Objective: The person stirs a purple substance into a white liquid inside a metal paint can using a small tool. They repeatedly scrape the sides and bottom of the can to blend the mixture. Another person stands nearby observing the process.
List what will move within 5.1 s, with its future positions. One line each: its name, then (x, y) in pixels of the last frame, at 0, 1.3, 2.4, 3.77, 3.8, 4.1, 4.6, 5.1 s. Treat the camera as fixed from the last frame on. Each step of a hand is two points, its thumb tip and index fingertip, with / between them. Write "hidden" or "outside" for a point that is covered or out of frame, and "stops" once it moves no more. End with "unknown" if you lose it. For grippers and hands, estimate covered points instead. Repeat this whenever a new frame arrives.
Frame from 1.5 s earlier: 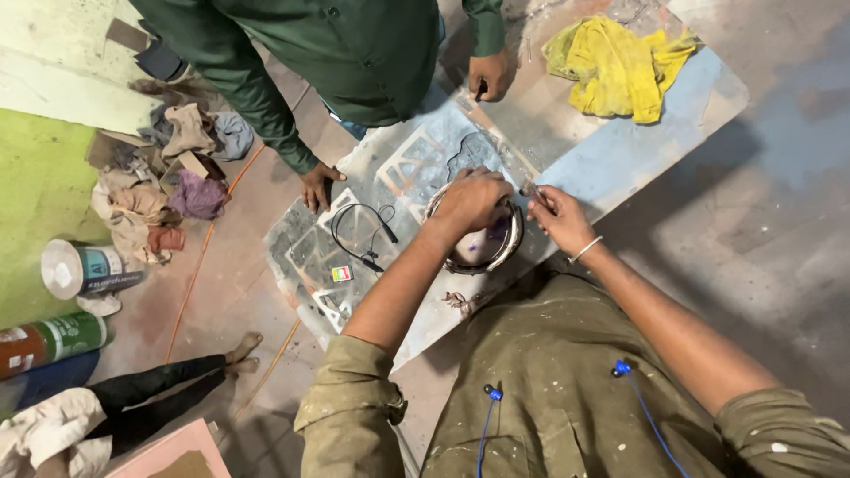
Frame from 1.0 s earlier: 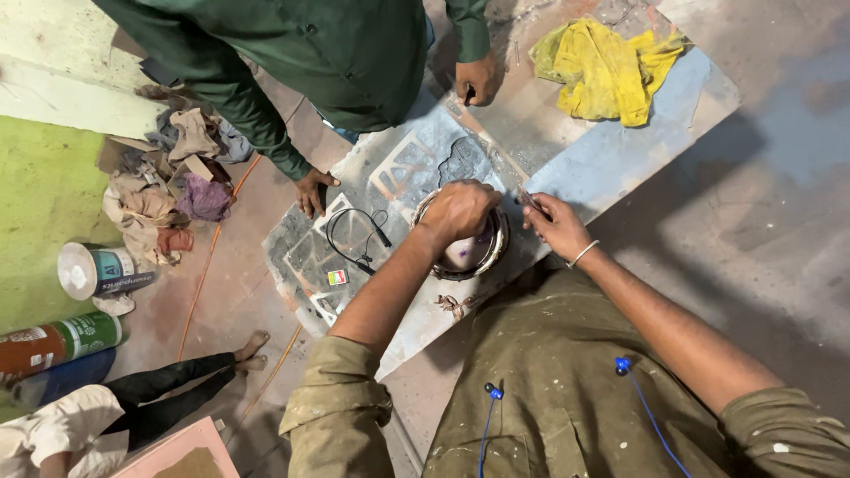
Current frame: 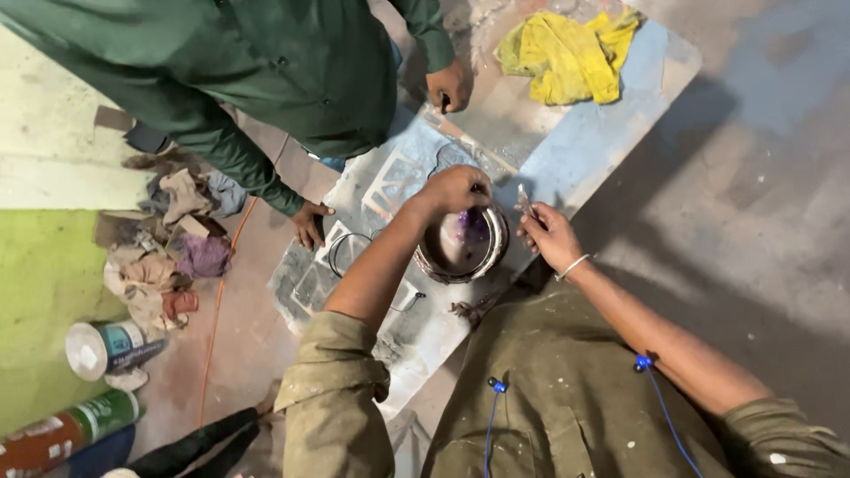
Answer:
left hand: (484, 205)/(486, 197) (476, 199)/(478, 193) (463, 181)/(474, 171) (480, 194)/(479, 186) (480, 193)/(479, 186) (484, 182)/(481, 179) (492, 168)/(486, 171) (488, 161)/(493, 169)
right hand: (523, 217)/(521, 221) (521, 228)/(517, 222) (527, 227)/(523, 222) (527, 221)/(525, 216) (527, 221)/(525, 215) (527, 215)/(524, 212) (525, 206)/(526, 198) (525, 208)/(522, 200)

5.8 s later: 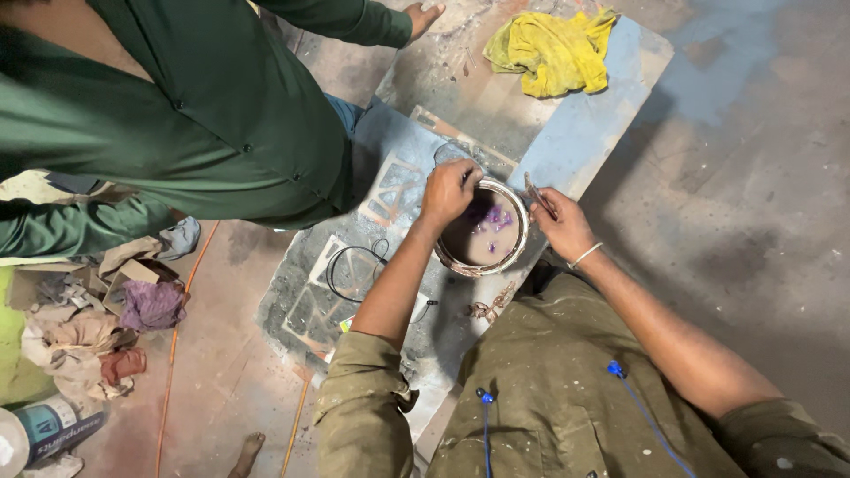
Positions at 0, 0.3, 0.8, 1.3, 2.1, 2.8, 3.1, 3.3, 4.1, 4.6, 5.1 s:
small red-handled metal tool: (539, 198) (537, 200) (533, 189) (529, 188) (531, 185) (528, 182) (531, 178) (526, 176) (498, 170) (497, 167) (504, 163)
left hand: (477, 175)/(475, 173) (469, 164)/(469, 171) (466, 167)/(460, 174) (457, 173)/(455, 176) (454, 167)/(452, 176) (472, 189)/(469, 190) (471, 187)/(465, 189) (469, 187)/(464, 189) (479, 196)/(482, 194) (479, 199)/(482, 198) (474, 179)/(479, 190)
right hand: (531, 207)/(527, 201) (530, 210)/(526, 203) (527, 197)/(521, 185) (523, 197)/(518, 185) (526, 196)/(520, 187) (519, 188)/(513, 180) (525, 186)/(520, 178) (524, 189)/(520, 176) (494, 194)/(484, 175) (496, 193)/(485, 176) (496, 182)/(492, 163)

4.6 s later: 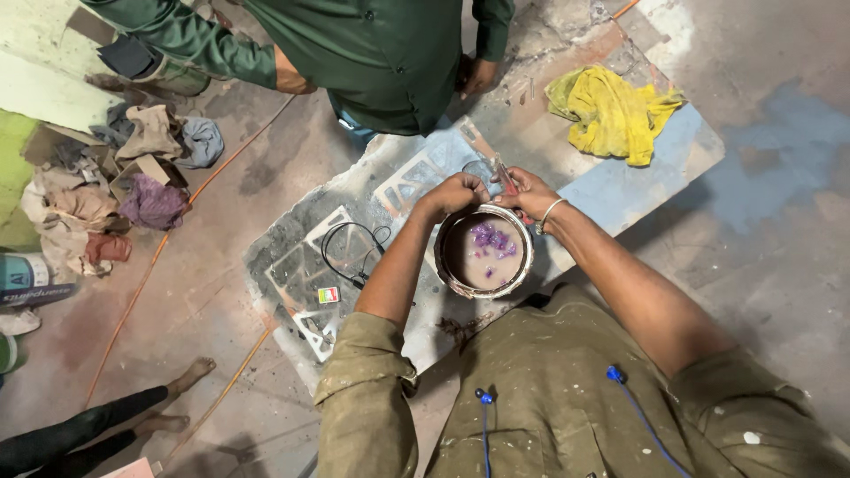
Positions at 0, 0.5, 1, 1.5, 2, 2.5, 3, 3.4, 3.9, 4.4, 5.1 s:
small red-handled metal tool: (506, 178) (515, 177) (497, 165) (521, 166) (500, 162) (538, 162) (529, 156) (518, 164) (526, 172) (527, 157) (548, 190)
left hand: (480, 202)/(483, 202) (482, 182)/(483, 193) (476, 171)/(470, 183) (478, 171)/(472, 179) (475, 169)/(474, 174) (475, 172)/(470, 173) (472, 160)/(473, 168) (475, 160)/(473, 171) (476, 162)/(472, 172) (472, 166)/(476, 169) (469, 167)/(468, 169)
right hand: (496, 201)/(492, 182) (500, 192)/(504, 173) (487, 188)/(485, 171) (505, 182)/(514, 170) (493, 184)/(494, 183) (521, 172)/(528, 182) (514, 173)/(516, 183) (506, 185)/(506, 184) (517, 186)/(522, 192) (519, 176)/(518, 185) (535, 203)/(537, 211)

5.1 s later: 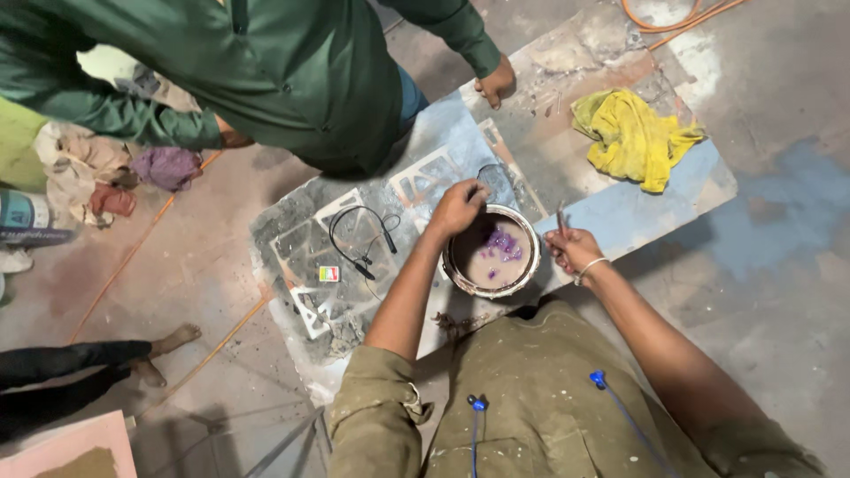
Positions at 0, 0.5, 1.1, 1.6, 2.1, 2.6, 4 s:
metal paint can: (491, 251) (491, 251) (491, 251) (491, 251) (491, 251) (482, 261) (473, 247)
small red-handled metal tool: (562, 224) (539, 195) (521, 207) (515, 215) (517, 215) (500, 230) (473, 266)
left hand: (487, 192)/(486, 194) (482, 205)/(477, 199) (455, 194)/(461, 195) (471, 213)/(459, 207) (463, 207)/(460, 206) (424, 223)/(433, 216) (446, 294)/(447, 295)
right hand: (546, 235)/(547, 243) (527, 211)/(522, 215) (512, 216)/(508, 219) (505, 221)/(508, 221) (506, 220)/(510, 220) (503, 261)/(488, 236) (474, 277)/(477, 270)

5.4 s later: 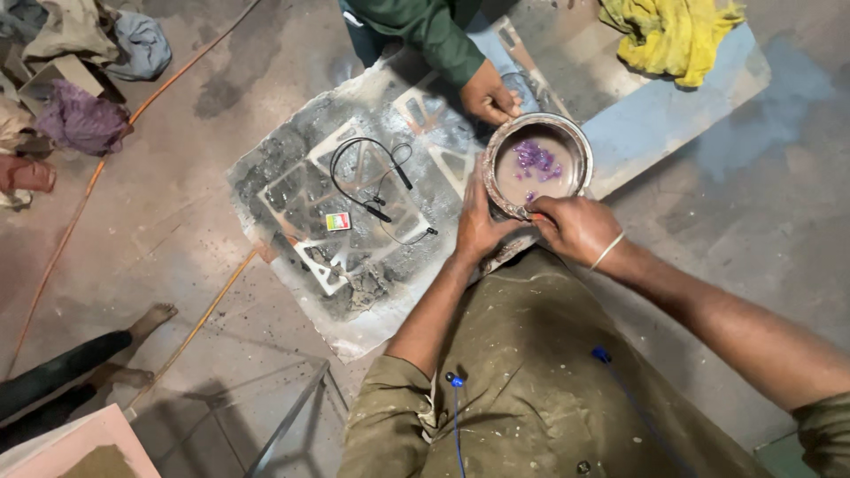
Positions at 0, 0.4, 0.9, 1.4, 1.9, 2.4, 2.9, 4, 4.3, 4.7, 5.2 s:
small red-handled metal tool: (533, 215) (515, 207) (516, 202) (528, 188) (540, 182) stops
left hand: (531, 223)/(476, 156) (524, 219)/(473, 157) (522, 217)/(476, 157) (517, 193)/(500, 209) (510, 193)/(502, 202) (489, 199)/(509, 205) (508, 194)/(503, 204) (512, 199)/(515, 206) (504, 203)/(510, 206) (498, 207)/(514, 204) (504, 198)/(509, 201)
right hand: (536, 221)/(533, 211) (516, 215)/(515, 201) (511, 204)/(512, 188) (539, 201)/(535, 182) (550, 194)/(539, 169) (544, 189)/(532, 166) stops

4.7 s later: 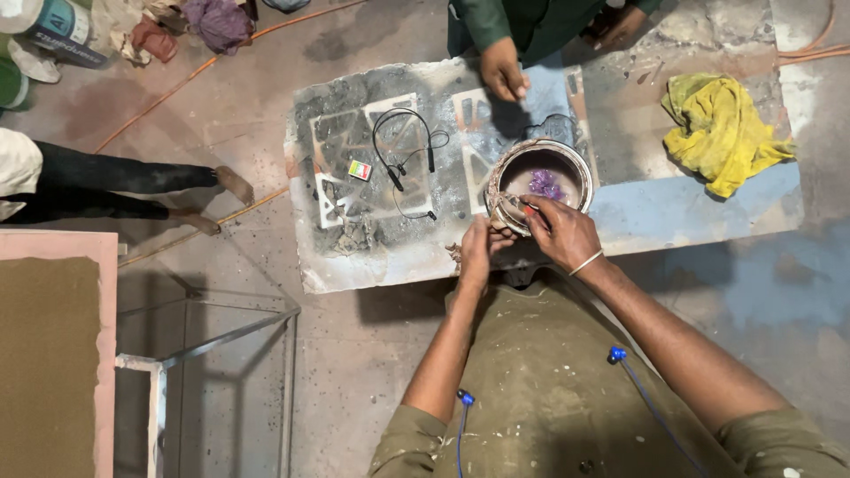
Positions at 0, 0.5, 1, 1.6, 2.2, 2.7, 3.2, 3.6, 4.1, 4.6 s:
left hand: (485, 218)/(501, 223) (494, 213)/(498, 218) (487, 213)/(499, 216) (490, 208)/(493, 219) (503, 205)/(485, 202) (480, 202)/(486, 209) (502, 200)/(483, 197) (493, 199)/(481, 202) (462, 194)/(484, 206) (492, 199)/(486, 207)

